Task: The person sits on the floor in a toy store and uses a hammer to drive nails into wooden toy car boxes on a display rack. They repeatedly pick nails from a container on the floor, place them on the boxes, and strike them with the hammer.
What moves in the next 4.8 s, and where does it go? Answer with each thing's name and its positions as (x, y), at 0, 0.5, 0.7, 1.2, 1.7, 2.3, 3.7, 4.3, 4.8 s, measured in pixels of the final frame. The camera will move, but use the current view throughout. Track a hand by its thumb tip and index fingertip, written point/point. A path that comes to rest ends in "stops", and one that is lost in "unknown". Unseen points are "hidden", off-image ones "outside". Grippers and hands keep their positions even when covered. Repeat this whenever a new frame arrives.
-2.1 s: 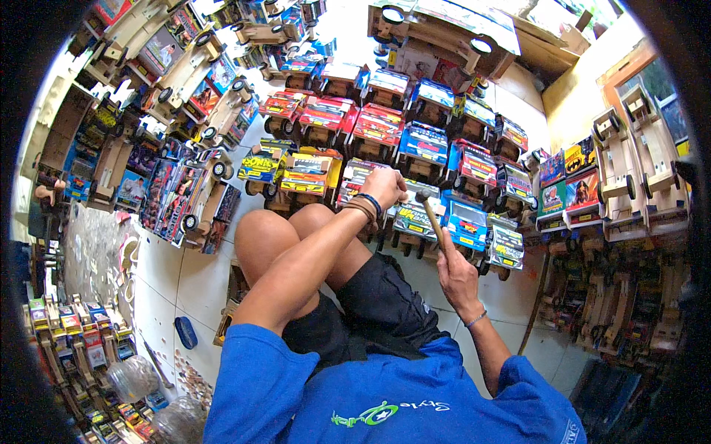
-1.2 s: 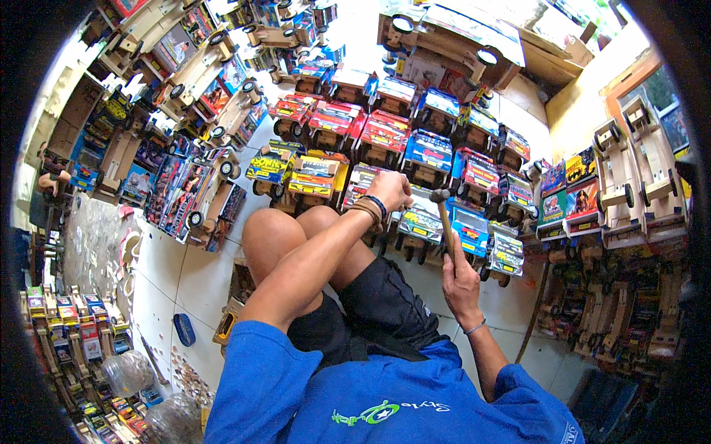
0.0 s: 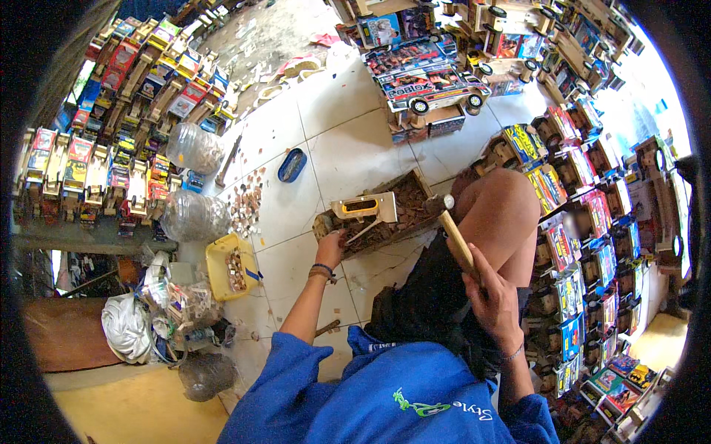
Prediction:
wooden-handled hammer: (459, 241) (458, 241) (460, 242) (461, 241) (461, 239) (465, 242) (602, 270) (623, 274) (611, 275)
silver and yellow staple gun: (364, 209) (364, 209) (367, 205) (371, 200) (387, 195) (387, 195) hidden hidden hidden
left hand: (342, 240)/(343, 231) (350, 231)/(344, 225) (352, 227)/(348, 224) (355, 239)/(355, 232) (351, 237)/(350, 237) (358, 236)/(353, 234) (595, 204)/(587, 199) (612, 269)/(606, 265) (610, 233)/(605, 228)
right hand: (465, 279)/(472, 243) (464, 278)/(470, 244) (464, 278)/(471, 245) (465, 279)/(473, 245) (465, 277)/(473, 245) (467, 278)/(475, 249) (572, 296)/(589, 278) (606, 275)/(599, 272) (597, 276)/(593, 274)

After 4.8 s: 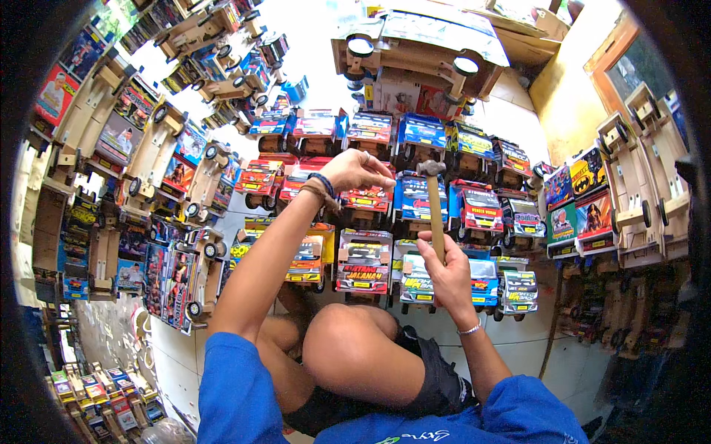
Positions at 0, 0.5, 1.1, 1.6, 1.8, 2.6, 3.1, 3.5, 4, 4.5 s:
wooden-handled hammer: (435, 213) (443, 222) (425, 213) (404, 204) (402, 204) (401, 206) (430, 200) (470, 231) (471, 242) (465, 245)
left hand: (392, 184)/(387, 182) (395, 181)/(386, 179) (394, 181)/(386, 179) (393, 178)/(383, 177) (395, 178)/(384, 178) (395, 181)/(387, 178) (394, 168)/(389, 173) (419, 165)/(420, 163) (442, 185)/(442, 180) (435, 191)/(431, 178)
right hand: (422, 242)/(420, 239) (432, 253)/(433, 248) (430, 242)/(435, 223) (416, 238)/(420, 204) (413, 241)/(417, 207) (414, 242)/(416, 209) (435, 238)/(445, 205) (470, 263)/(483, 234) (470, 276)/(481, 250) (466, 277)/(476, 252)

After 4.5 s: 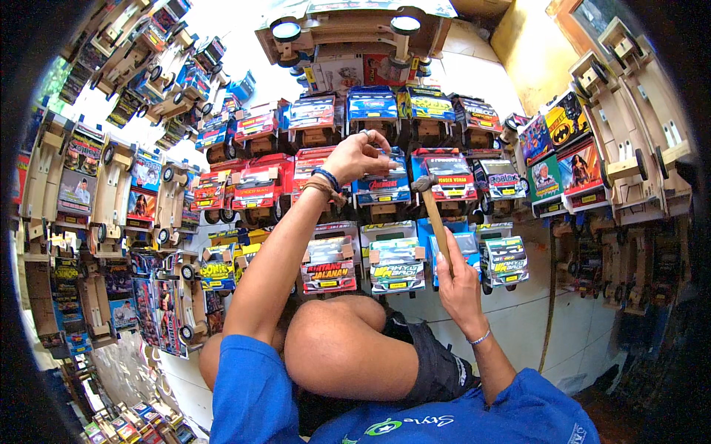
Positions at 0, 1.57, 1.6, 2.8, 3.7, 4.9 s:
wooden-handled hammer: (435, 222) (304, 312) (296, 322) (289, 336) (293, 329) (380, 292)
left hand: (393, 167)/(388, 153) (206, 384)/(205, 378) (215, 395)/(215, 391) (296, 391)/(288, 389) (284, 387)/(286, 387) (283, 212)/(291, 202)
right hand: (441, 257)/(449, 227) (339, 348)/(327, 311) (331, 354)/(315, 322) (321, 360)/(303, 337) (325, 353)/(306, 331) (392, 337)/(393, 305)

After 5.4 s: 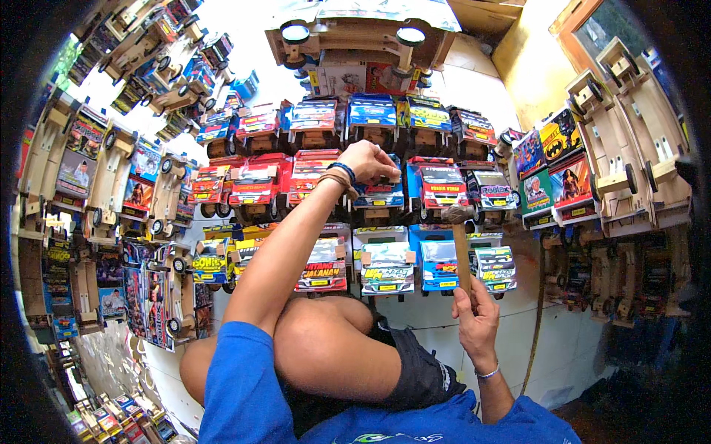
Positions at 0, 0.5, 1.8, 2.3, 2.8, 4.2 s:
wooden-handled hammer: (462, 258) (447, 250) (413, 202) (417, 199) (332, 238) (231, 410)
left hand: (398, 175)/(391, 172) (404, 169)/(394, 171) (401, 171)/(396, 169) (404, 169)/(397, 169) (324, 193)/(320, 185) (278, 354)/(274, 345)
right hand: (456, 291)/(459, 273) (443, 281)/(446, 265) (429, 238)/(431, 203) (429, 237)/(431, 204) (350, 293)/(347, 246) (273, 393)/(227, 397)

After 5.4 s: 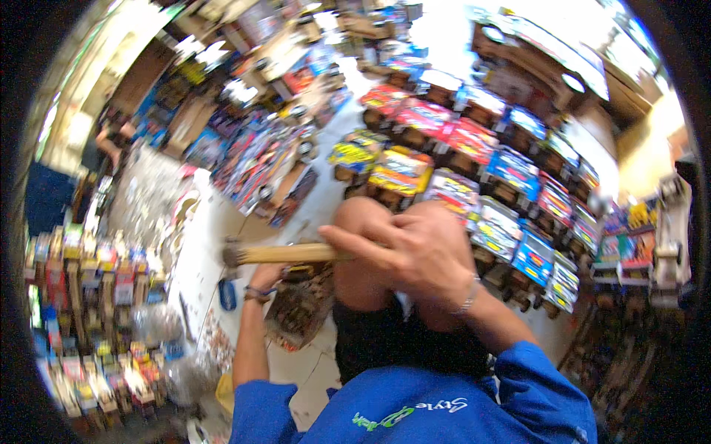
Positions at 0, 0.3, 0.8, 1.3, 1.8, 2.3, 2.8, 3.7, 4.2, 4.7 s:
wooden-handled hammer: (294, 253) (380, 122) (512, 148) (531, 150) (541, 199) (535, 201) (529, 192) (520, 186) (527, 185) (521, 185)
left hand: (291, 253)/(293, 255) (327, 149)/(336, 158) (506, 147)/(499, 162) (509, 152)/(503, 161) (503, 157)/(495, 157) stops
right hand: (377, 255)/(334, 226) (391, 187)/(408, 155) (497, 176)/(502, 177) (519, 172)/(521, 171) (530, 216)/(535, 210) (527, 219)/(534, 213) (528, 213)/(534, 206) (525, 220)/(533, 189) stops

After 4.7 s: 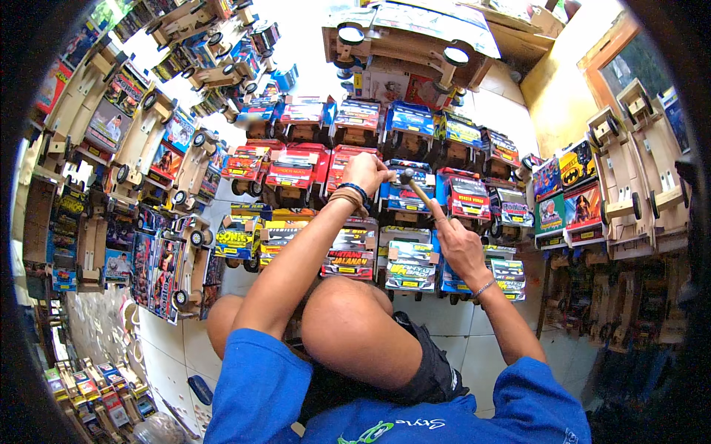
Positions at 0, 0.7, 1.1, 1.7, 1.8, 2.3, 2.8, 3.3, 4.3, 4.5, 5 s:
wooden-handled hammer: (423, 198) (402, 183) (395, 187) (396, 195) (395, 195) (394, 196) (391, 195) (381, 187) (372, 171) (372, 179) (367, 167)
left hand: (394, 175)/(384, 174) (343, 159)/(350, 151) (339, 149)/(339, 156) (342, 155)/(339, 154) stops
right hand: (441, 230)/(436, 199) (412, 215)/(417, 181) (405, 219)/(409, 187) (406, 224)/(410, 194) (405, 224)/(409, 195) (404, 227)/(408, 198) (402, 223)/(404, 193) (394, 214)/(393, 183) (392, 206)/(384, 174) stops

